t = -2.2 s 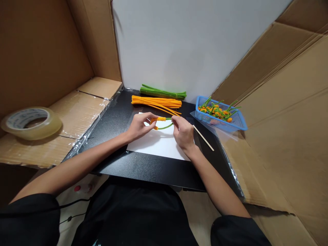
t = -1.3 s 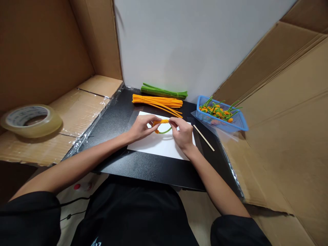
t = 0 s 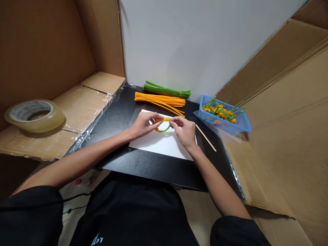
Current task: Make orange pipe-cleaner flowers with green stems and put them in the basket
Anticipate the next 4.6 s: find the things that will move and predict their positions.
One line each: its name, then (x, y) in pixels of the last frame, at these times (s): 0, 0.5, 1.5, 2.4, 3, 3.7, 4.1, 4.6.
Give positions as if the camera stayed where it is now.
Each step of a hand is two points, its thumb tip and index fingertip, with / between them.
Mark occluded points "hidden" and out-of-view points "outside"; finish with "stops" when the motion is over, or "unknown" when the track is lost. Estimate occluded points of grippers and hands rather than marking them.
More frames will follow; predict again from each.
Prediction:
orange pipe-cleaner flower with green stem: (165, 121) (163, 122) (166, 121) (167, 127) (168, 132) (166, 134) (161, 130) (162, 129)
left hand: (162, 122)/(164, 120) (162, 122)/(163, 121) (160, 121)/(160, 123) (160, 129)/(160, 130) (163, 129)/(163, 126) (157, 124)/(159, 122) (155, 124)/(156, 125) (154, 126)/(155, 126)
right hand: (171, 121)/(170, 122) (167, 124)/(167, 124) (170, 121)/(172, 116) (165, 130)/(164, 128) (165, 129)/(165, 131) (164, 128)/(164, 130) (165, 136)/(167, 132) (170, 129)/(166, 129)

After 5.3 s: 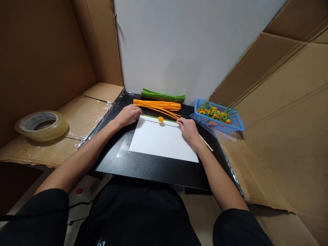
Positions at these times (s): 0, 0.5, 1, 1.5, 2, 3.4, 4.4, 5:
orange pipe-cleaner flower with green stem: (161, 120) (161, 117) (157, 121) (160, 126) (158, 126) (160, 126) (154, 130) (152, 124)
left hand: (137, 114)/(141, 116) (148, 118)/(149, 118) (158, 124)/(157, 123) (162, 131)/(158, 129) (164, 128)/(164, 125) (156, 126)/(154, 129) (157, 129)/(154, 133) (156, 113)/(157, 123)
right hand: (178, 122)/(176, 123) (177, 122)/(175, 122) (173, 122)/(171, 121) (162, 127)/(160, 128) (162, 127)/(162, 131) (166, 127)/(163, 129) (164, 129)/(160, 130) (163, 126)/(160, 127)

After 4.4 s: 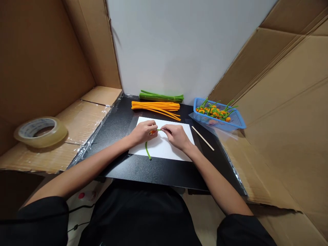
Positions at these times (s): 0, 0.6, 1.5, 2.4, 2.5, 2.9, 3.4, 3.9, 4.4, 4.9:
orange pipe-cleaner flower with green stem: (153, 132) (150, 126) (148, 134) (149, 130) (148, 130) (148, 130) (155, 128) (156, 127) stops
left hand: (156, 131)/(153, 134) (154, 114)/(155, 125) (155, 117)/(148, 129) (156, 116)/(149, 131) (155, 117)/(149, 131) (156, 116)/(150, 132) (164, 125)/(158, 130) (164, 124)/(157, 129) (163, 123)/(158, 127) (162, 124)/(160, 129)
right hand: (163, 130)/(159, 132) (162, 128)/(159, 129) (153, 134)/(151, 135) (153, 133)/(150, 136) (153, 134)/(149, 136) (151, 134)/(150, 136) (154, 136)/(157, 130) (158, 128)/(158, 131) (159, 130)/(158, 130) (161, 130)/(159, 133)

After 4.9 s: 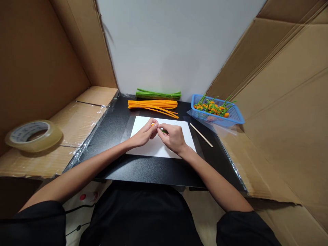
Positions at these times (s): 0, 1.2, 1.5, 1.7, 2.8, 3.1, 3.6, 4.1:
left hand: (159, 123)/(157, 128) (152, 123)/(151, 125) (153, 122)/(151, 122) (152, 120)/(149, 122) (155, 125)/(151, 129) (156, 125)/(151, 129) (155, 124)/(152, 126) (154, 127)/(157, 125)
right hand: (158, 129)/(156, 132) (168, 118)/(166, 118) (170, 120)/(166, 118) (170, 119)/(168, 116) (168, 116)/(166, 117) (169, 116)/(167, 117) (173, 113)/(171, 114) (165, 120)/(164, 118)

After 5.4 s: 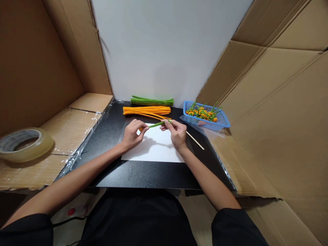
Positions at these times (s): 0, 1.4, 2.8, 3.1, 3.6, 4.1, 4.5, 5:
orange pipe-cleaner flower with green stem: (152, 126) (152, 129) (156, 136) (155, 135) (156, 131) (157, 129) (155, 129) (153, 130)
left hand: (148, 128)/(147, 130) (154, 133)/(151, 131) (153, 131)/(153, 132) (154, 130)/(152, 132) (155, 133)/(152, 130) (155, 134)/(152, 131) (154, 134)/(153, 133) (154, 134)/(152, 133)
right hand: (166, 120)/(162, 121) (156, 126)/(156, 122) (153, 136)/(151, 136) (152, 135)/(153, 135) (157, 127)/(161, 122) (158, 129)/(156, 122) (156, 128)/(156, 125) (156, 129)/(152, 126)

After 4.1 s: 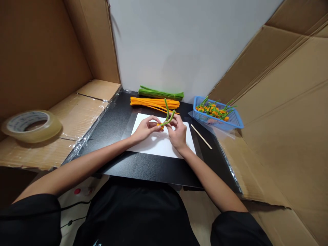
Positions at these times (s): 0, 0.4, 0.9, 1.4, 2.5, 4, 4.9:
orange pipe-cleaner flower with green stem: (165, 123) (163, 122) (161, 124) (161, 124) (162, 126) (161, 131) (158, 129)
left hand: (163, 128)/(159, 124) (162, 128)/(161, 126) (163, 128)/(160, 127) (162, 127)/(155, 116) (159, 127)/(161, 123) (159, 133)/(160, 130) (159, 131)/(159, 132)
right hand: (166, 122)/(166, 115) (164, 122)/(164, 118) (164, 122)/(160, 119) (162, 124)/(158, 120) (162, 125)/(160, 125) (161, 132)/(159, 131) (160, 132)/(159, 133)

